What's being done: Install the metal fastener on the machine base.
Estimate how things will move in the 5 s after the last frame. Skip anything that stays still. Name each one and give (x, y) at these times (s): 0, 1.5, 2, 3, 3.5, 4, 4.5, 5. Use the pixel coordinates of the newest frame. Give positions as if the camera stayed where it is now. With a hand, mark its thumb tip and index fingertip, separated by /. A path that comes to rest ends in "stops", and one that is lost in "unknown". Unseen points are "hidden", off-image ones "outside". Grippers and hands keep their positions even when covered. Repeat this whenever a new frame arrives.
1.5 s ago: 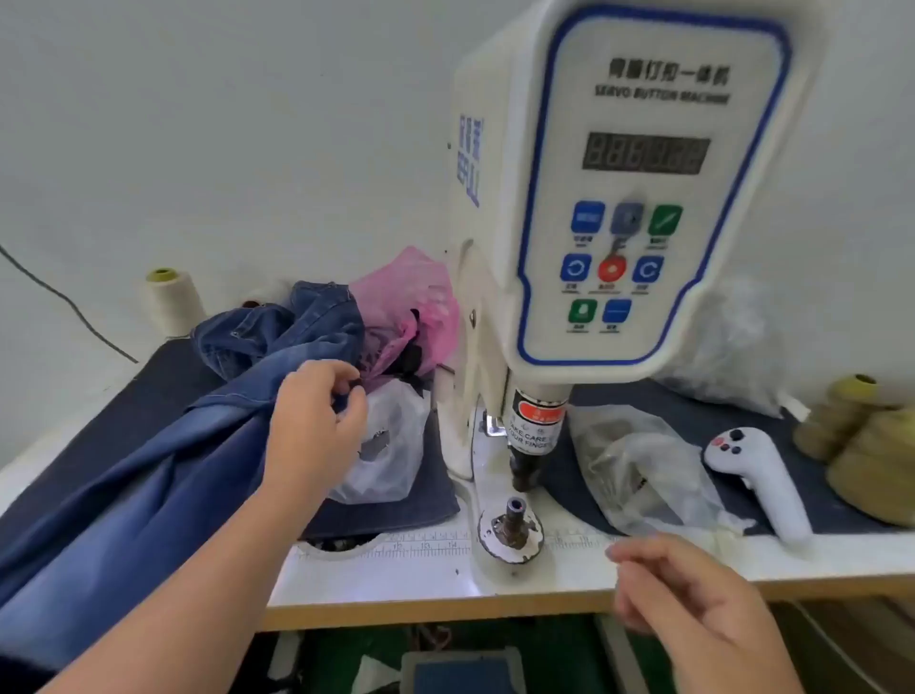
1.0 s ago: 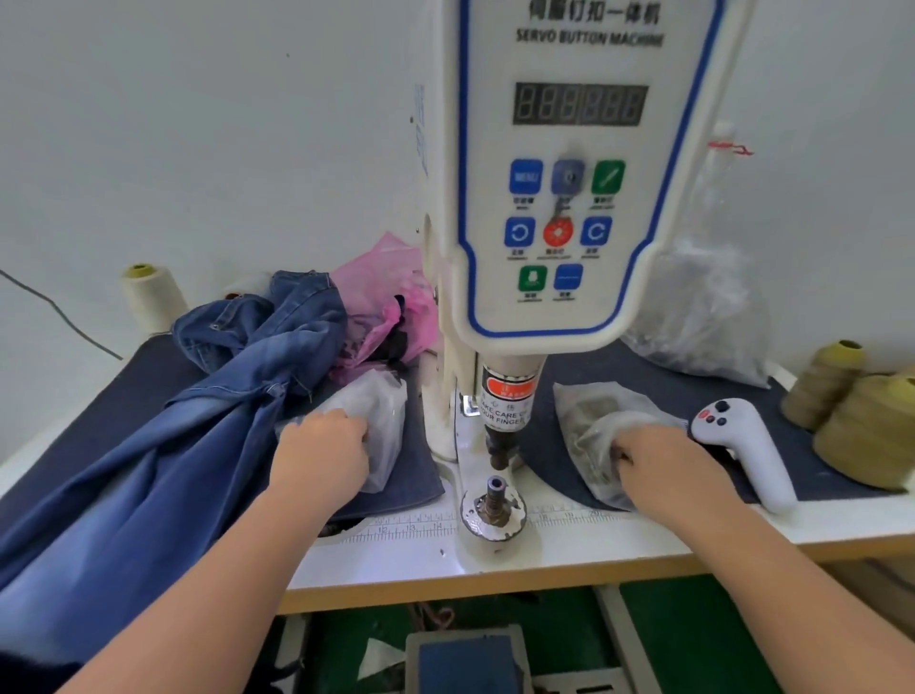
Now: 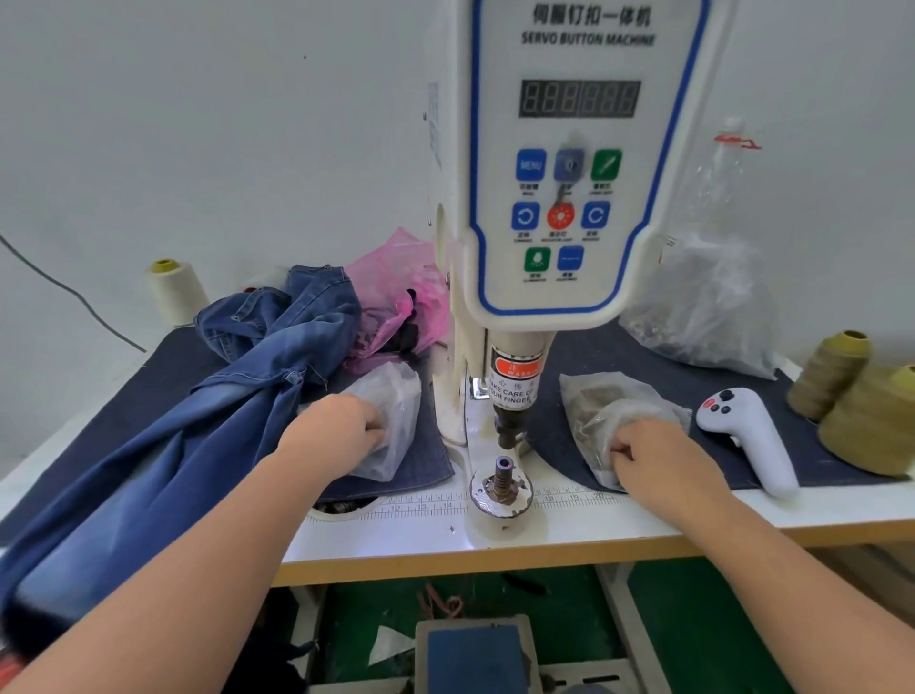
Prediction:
small metal rivet tack: hidden hidden hidden (423, 403) (464, 431) (511, 463) (502, 462) (500, 461)
left hand: (372, 424)/(377, 434) (364, 417)/(364, 414) (357, 423)/(367, 414) (417, 408)/(425, 396) (488, 473)/(493, 445) (506, 471)/(505, 450) (506, 466)/(501, 439) (503, 467)/(503, 447)
right hand: (620, 446)/(610, 463) (508, 455)/(502, 453) (503, 458)/(496, 450) (542, 485)/(517, 472) (526, 483)/(507, 473) (513, 460)/(498, 463) (504, 454)/(496, 461) (503, 451)/(494, 461)

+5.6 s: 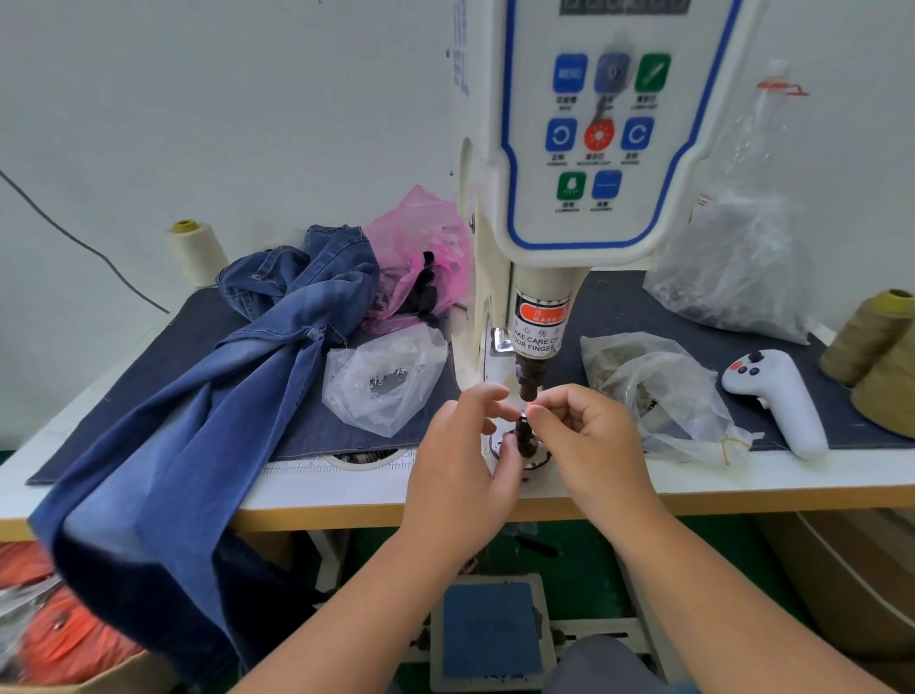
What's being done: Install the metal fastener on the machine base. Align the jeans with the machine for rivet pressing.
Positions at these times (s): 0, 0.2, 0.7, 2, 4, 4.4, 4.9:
blue denim jeans: (236, 379) (236, 379) (236, 379) (235, 374) (474, 605) (531, 657) (536, 621)
left hand: (518, 435)/(516, 391) (510, 431)/(513, 392) (506, 422)/(509, 392) (290, 327)/(274, 312) (375, 572)/(382, 522) (461, 553)/(437, 554) (363, 487)/(350, 446)
right hand: (528, 408)/(519, 411) (526, 410)/(520, 409) (531, 405)/(522, 407) (465, 495)/(447, 509) (643, 503)/(551, 472) (743, 521)/(731, 465) (637, 559)/(727, 565)

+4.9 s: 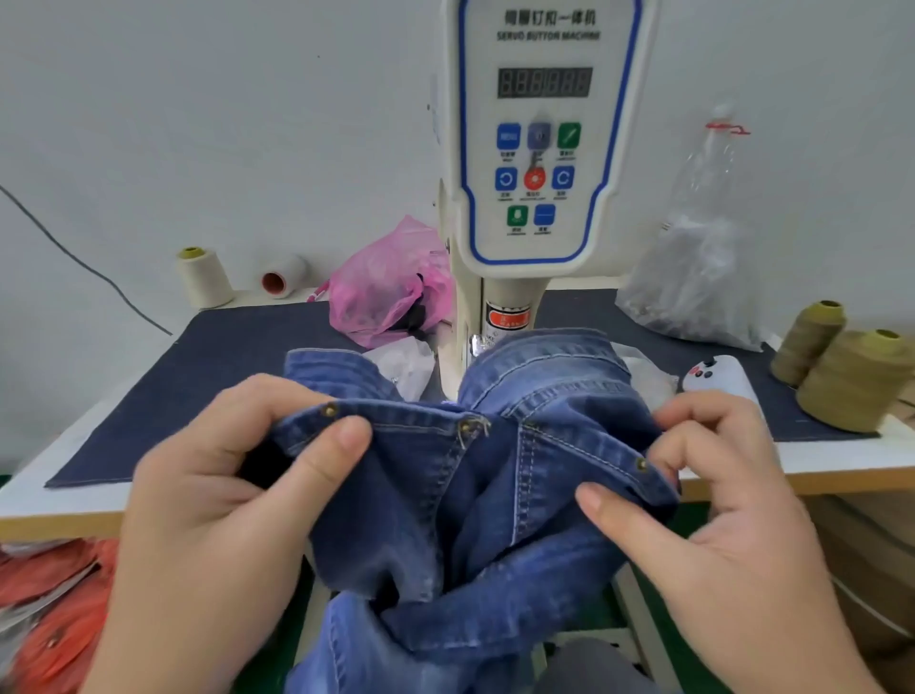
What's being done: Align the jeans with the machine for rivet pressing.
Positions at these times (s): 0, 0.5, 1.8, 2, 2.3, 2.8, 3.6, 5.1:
blue denim jeans: (479, 515) (454, 525) (601, 528) (620, 529) (551, 479) (568, 543) (657, 525) (582, 615)
left hand: (357, 437)/(347, 418) (305, 402)/(315, 394) unknown
right hand: (574, 503)/(643, 505) (575, 466)/(598, 478) unknown

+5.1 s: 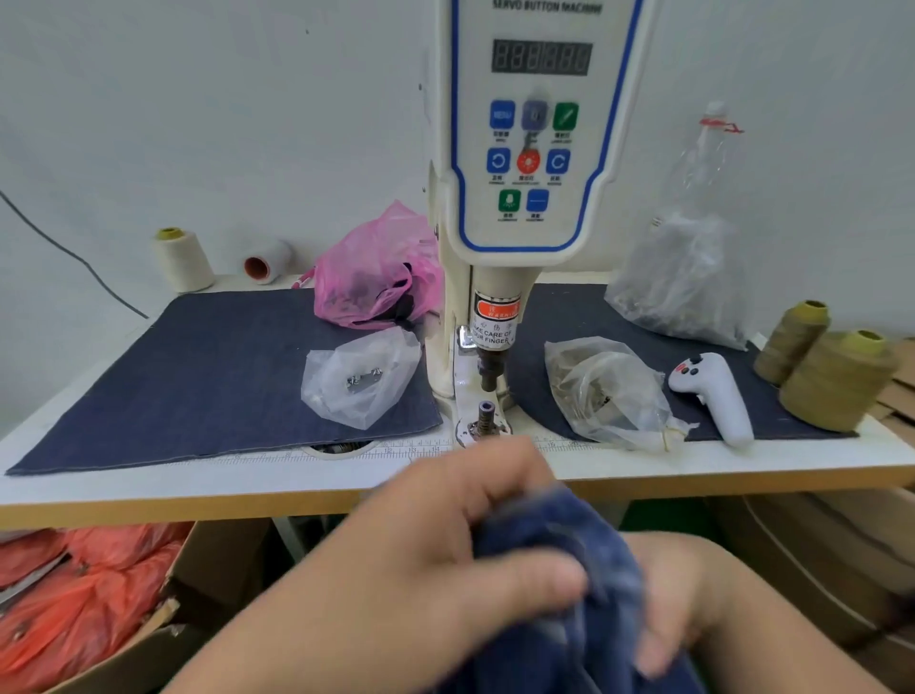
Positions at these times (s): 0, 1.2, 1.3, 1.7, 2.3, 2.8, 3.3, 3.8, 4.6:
blue denim jeans: (565, 615) (507, 490) (507, 492) (503, 494) (500, 497) (504, 496) (501, 497) (503, 501) (498, 504)
left hand: (581, 581)/(566, 558) (471, 399)/(481, 404) (473, 401)/(486, 402) (474, 403)/(482, 404) (474, 397)/(480, 398) (474, 395)/(482, 396) (474, 398)/(484, 399) (475, 399)/(480, 401) (471, 401)/(474, 407)
right hand: (510, 675)/(462, 654) (535, 405)/(523, 391) (531, 405)/(528, 385) (526, 404)/(532, 391) (527, 394)/(533, 384) (533, 390)/(527, 378) (536, 394)/(546, 381) (530, 399)/(537, 391) (532, 401)/(534, 388)

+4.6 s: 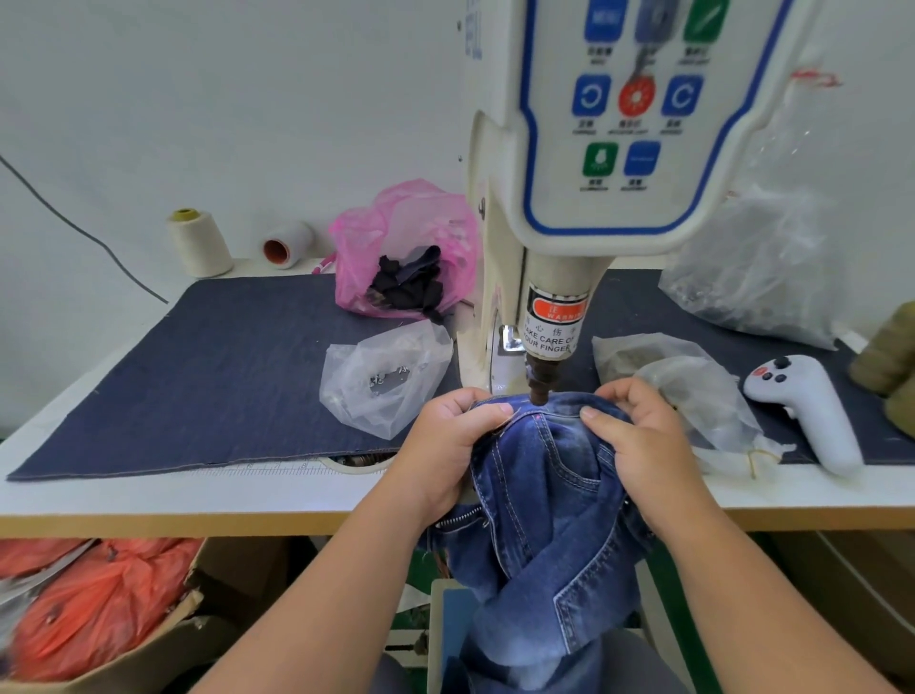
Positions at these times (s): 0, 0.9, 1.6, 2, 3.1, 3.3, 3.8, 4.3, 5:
left hand: (512, 411)/(514, 415) (513, 419)/(524, 411) (509, 422)/(528, 409) (505, 424)/(526, 407) (499, 422)/(513, 407) stops
right hand: (583, 410)/(586, 395) (589, 416)/(608, 413) stops

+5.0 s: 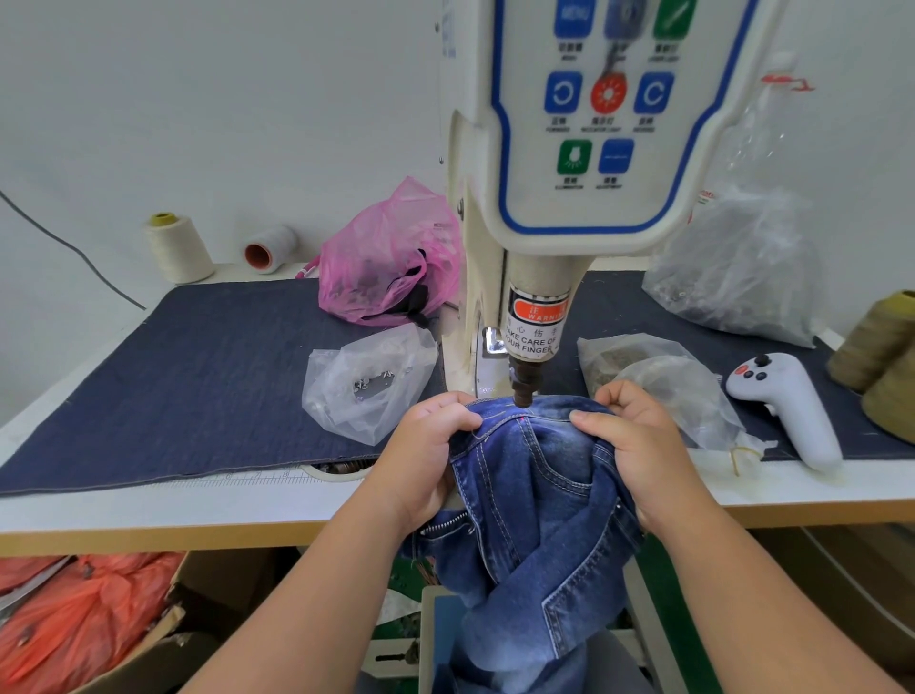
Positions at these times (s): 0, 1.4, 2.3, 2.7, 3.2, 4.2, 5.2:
blue denim jeans: (529, 534) (531, 533) (526, 540) (539, 566) (502, 610) (354, 592) (319, 594)
brass rivet cap: hidden (519, 421) (511, 442) (512, 510) (437, 547) hidden hidden
left hand: (483, 429)/(495, 411) (481, 428)/(494, 407) (472, 436)/(475, 434) (491, 503)/(506, 497) (433, 562)/(468, 531) (287, 454)/(241, 455) outside/(272, 490)
right hand: (565, 416)/(591, 416) (569, 417)/(588, 414) (573, 421)/(596, 418) (573, 462)/(609, 451) (523, 479)/(560, 468) (452, 613)/(381, 469) (405, 434)/(335, 429)

